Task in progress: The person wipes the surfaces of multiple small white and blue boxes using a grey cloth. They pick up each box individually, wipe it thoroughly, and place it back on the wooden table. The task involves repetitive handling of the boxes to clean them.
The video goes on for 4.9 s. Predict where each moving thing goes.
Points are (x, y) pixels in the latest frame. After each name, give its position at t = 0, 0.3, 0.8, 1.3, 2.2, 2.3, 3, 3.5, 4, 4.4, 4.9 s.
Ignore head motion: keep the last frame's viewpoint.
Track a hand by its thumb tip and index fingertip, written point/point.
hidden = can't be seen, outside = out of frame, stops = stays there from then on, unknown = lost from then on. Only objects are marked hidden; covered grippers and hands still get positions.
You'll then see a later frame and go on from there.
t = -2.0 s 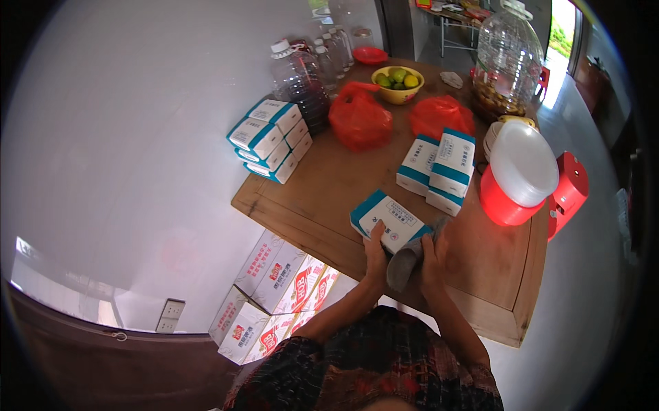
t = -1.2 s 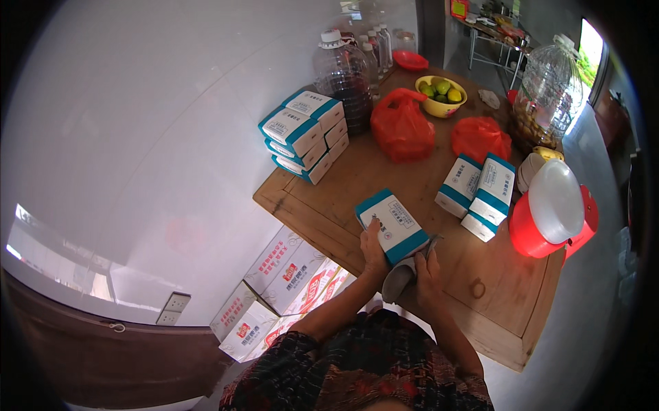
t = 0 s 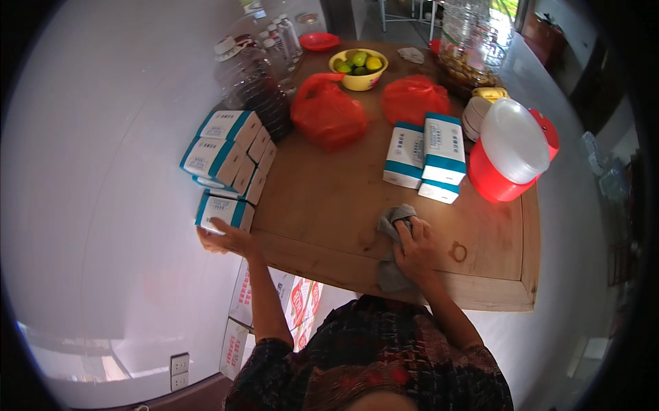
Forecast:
white and blue box: (444, 148) (444, 148) (438, 148) (441, 248) (448, 238) (448, 239) (448, 236) (438, 245) (438, 247) (438, 256) (455, 275)
grey cloth: (395, 238) (399, 235) (451, 251) (464, 256) (417, 258) (416, 259) (429, 257) (458, 240) (452, 257) (480, 246) (498, 258)
left hand: (219, 215)/(205, 226) (408, 178)/(374, 149) (446, 178)/(417, 142) (431, 282)/(420, 247) (435, 283)/(400, 238) (430, 282)/(399, 239) (430, 283)/(414, 244) (429, 262)/(418, 238) (445, 245)/(444, 237) (427, 265)/(439, 250) (437, 297)/(446, 257)
right hand: (400, 243)/(400, 222) (399, 241)/(400, 222) (454, 254)/(462, 233) (460, 255)/(473, 236) (414, 270)/(409, 253) (412, 272)/(410, 256) (427, 278)/(429, 259) (462, 230)/(475, 213) (448, 267)/(459, 245) (475, 253)/(487, 230) (474, 254)/(482, 223)

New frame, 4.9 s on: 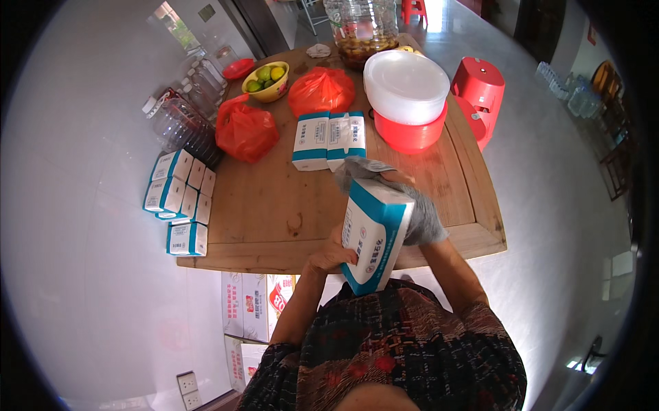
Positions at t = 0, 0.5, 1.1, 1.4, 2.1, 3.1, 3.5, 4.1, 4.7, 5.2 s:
white and blue box: (376, 234) (320, 177) (303, 183) (329, 184) (359, 200) (362, 223) (375, 218) (376, 216) (378, 204) (372, 189)
grey cloth: (410, 202) (357, 240) (353, 239) (365, 198) (377, 176) (365, 190) (392, 189) (400, 207) (428, 188) (359, 224)
left hand: (355, 259)/(369, 221) (311, 189)/(329, 181) (320, 187)/(308, 185) (348, 195)/(326, 192) (365, 215)/(334, 192) (364, 226)/(350, 211) (371, 235)/(375, 223) (369, 236)/(375, 222) (366, 230)/(358, 211) (364, 228)/(348, 211)
right hand: (378, 207)/(375, 175) (352, 231)/(367, 190) (349, 232)/(349, 201) (362, 209)/(361, 185) (374, 193)/(368, 173) (359, 198)/(359, 189) (384, 197)/(381, 181) (381, 193)/(380, 176) (427, 165)/(428, 151) (365, 239)/(352, 217)

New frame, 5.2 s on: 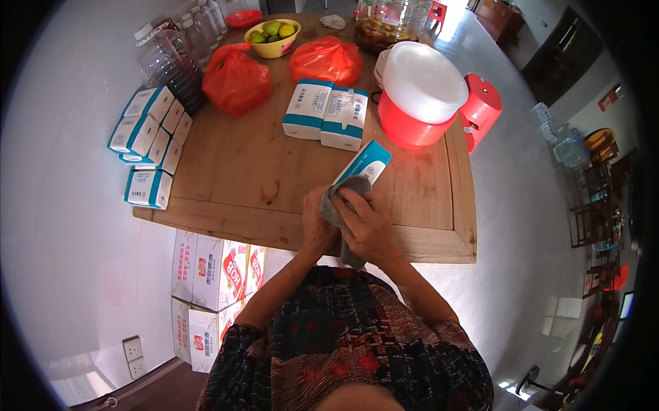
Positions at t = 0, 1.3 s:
white and blue box: (362, 172) (327, 185)
grey cloth: (345, 206) (352, 177)
left hand: (344, 210)/(334, 189) (314, 186)/(311, 187)
right hand: (347, 222)/(340, 196) (349, 178)/(338, 160)

